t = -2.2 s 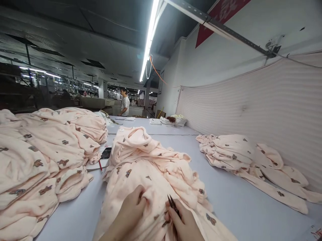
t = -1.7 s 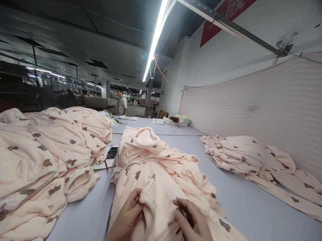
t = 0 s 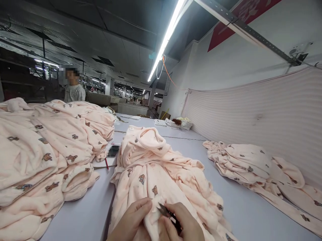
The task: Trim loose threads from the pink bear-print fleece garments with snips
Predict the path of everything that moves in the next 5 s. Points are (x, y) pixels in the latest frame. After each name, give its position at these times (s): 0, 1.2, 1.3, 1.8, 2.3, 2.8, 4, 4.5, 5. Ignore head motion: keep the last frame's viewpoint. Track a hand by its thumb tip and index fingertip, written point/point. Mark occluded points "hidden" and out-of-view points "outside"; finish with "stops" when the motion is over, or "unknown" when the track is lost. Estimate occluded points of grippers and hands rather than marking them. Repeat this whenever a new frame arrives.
pink bear-print fleece garment: (158, 187) (162, 189) (170, 189) (172, 190) (167, 190) (165, 187) (166, 187) (164, 189) (163, 194)
black thread snips: (169, 215) (196, 225) (195, 218) (184, 219) (179, 216) (181, 207) (180, 207) (195, 206) (198, 227)
right hand: (163, 216)/(162, 208) (195, 223)/(191, 211) (195, 221)/(190, 208) (182, 220)/(180, 218) (173, 214)/(170, 205) (176, 203)/(176, 206) (178, 208)/(173, 205) (198, 205)/(193, 213) (194, 226)/(190, 218)

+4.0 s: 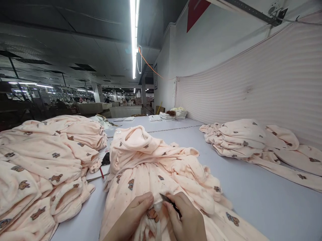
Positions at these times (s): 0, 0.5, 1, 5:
pink bear-print fleece garment: (153, 186) (155, 187) (154, 192) (151, 195)
black thread snips: (171, 203) (188, 196) (195, 216) (175, 229)
left hand: (157, 198)/(159, 209) (164, 195)/(164, 192) (124, 184)/(122, 186) (160, 227)/(162, 231)
right hand: (168, 205)/(164, 202) (189, 195)/(187, 204) (190, 216)/(187, 209) (168, 226)/(171, 225)

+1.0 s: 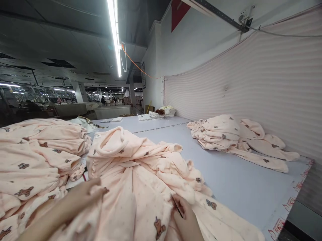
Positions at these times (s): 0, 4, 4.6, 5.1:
pink bear-print fleece garment: (138, 191) (135, 193) (133, 194) (131, 193)
black thread snips: (178, 206) (159, 222) (154, 213) (148, 214)
left hand: (106, 187)/(103, 189) (143, 223)/(146, 226) (123, 225)/(133, 211) unknown
right hand: (173, 208)/(170, 202) (152, 221)/(155, 219) (154, 214)/(150, 214) (143, 212)/(145, 215)

